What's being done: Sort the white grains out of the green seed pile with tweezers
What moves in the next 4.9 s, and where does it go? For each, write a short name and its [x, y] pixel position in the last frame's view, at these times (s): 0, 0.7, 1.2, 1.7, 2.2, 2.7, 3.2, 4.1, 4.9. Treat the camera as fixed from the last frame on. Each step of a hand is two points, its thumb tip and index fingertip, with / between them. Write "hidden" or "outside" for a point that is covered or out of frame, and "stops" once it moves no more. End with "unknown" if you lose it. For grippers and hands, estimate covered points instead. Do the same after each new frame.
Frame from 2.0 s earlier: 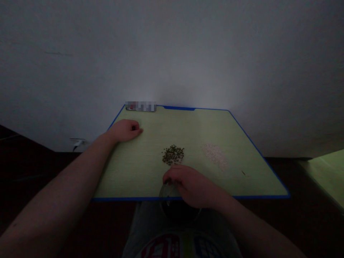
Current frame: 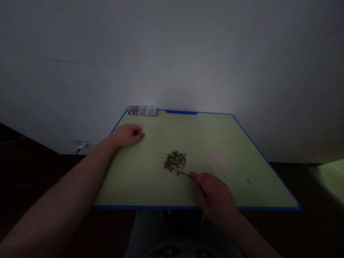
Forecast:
curved metal tweezers: [189, 175] [190, 176] [187, 178] [189, 177] [178, 175] [173, 187] [174, 197] [199, 196] [210, 176]
right hand: [198, 184]/[188, 176] [200, 185]/[190, 177] [198, 185]/[188, 179] [197, 184]/[188, 177] [187, 180]/[177, 174] [183, 186]/[172, 186] [187, 193]/[175, 195] [209, 198]/[200, 195] [216, 186]/[211, 176]

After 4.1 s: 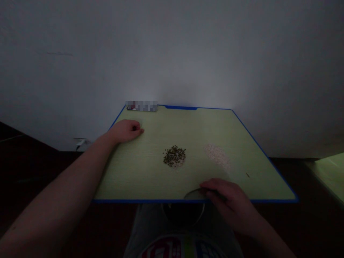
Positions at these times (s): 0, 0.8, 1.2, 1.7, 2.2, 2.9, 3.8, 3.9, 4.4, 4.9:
curved metal tweezers: [199, 189] [209, 170] [222, 182] [208, 192] [184, 193] [197, 175] [195, 174] [200, 172] [189, 172] [195, 172]
right hand: [208, 191]/[199, 188] [216, 179]/[210, 170] [230, 192]/[224, 182] [218, 201]/[208, 191] [197, 201]/[185, 195] [211, 192]/[198, 182] [208, 189]/[196, 181] [212, 187]/[201, 179] [199, 185]/[189, 178] [208, 184]/[196, 175]

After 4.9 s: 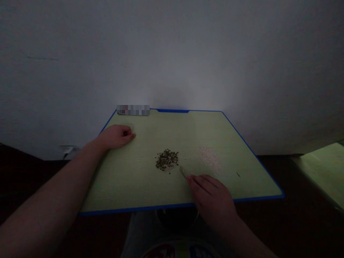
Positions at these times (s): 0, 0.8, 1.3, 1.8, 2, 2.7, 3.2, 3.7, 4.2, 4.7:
curved metal tweezers: [185, 176] [193, 166] [192, 174] [185, 174] [192, 168] [189, 180] [197, 169] [186, 178] [186, 183] [191, 176]
right hand: [198, 187]/[186, 179] [198, 174]/[192, 169] [201, 181]/[193, 176] [195, 184]/[186, 177] [200, 177]/[190, 171] [200, 189]/[190, 183] [204, 177]/[196, 172] [199, 186]/[189, 182] [198, 190]/[187, 186] [202, 184]/[192, 178]

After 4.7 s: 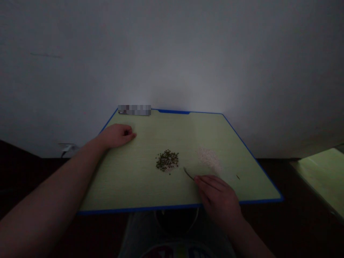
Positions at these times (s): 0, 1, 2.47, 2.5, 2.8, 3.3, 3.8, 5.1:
curved metal tweezers: [192, 177] [179, 182] [196, 178] [197, 176] [191, 170] [190, 164] [192, 161] [192, 166]
right hand: [202, 185]/[193, 179] [191, 184]/[179, 183] [201, 184]/[196, 182] [202, 183]/[196, 180] [197, 178]/[189, 173] [194, 171]/[189, 167] [195, 168]/[190, 163] [197, 173]/[190, 168]

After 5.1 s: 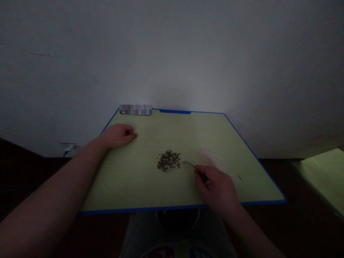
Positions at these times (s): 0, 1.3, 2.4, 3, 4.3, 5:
curved metal tweezers: [194, 166] [194, 168] [194, 156] [200, 172] [185, 183] [196, 185]
right hand: [198, 173]/[192, 168] [199, 175]/[192, 171] [198, 163]/[192, 158] [205, 181]/[199, 175] [193, 184]/[185, 186] [202, 190]/[196, 191]

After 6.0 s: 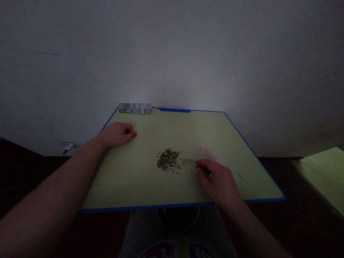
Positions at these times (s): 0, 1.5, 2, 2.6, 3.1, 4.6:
curved metal tweezers: [195, 162] [196, 178] [196, 184] [193, 176] [202, 169] [190, 191]
right hand: [200, 167]/[194, 163] [203, 185]/[196, 181] [204, 191]/[197, 187] [199, 182]/[193, 178] [207, 176]/[201, 173] [198, 195]/[191, 193]

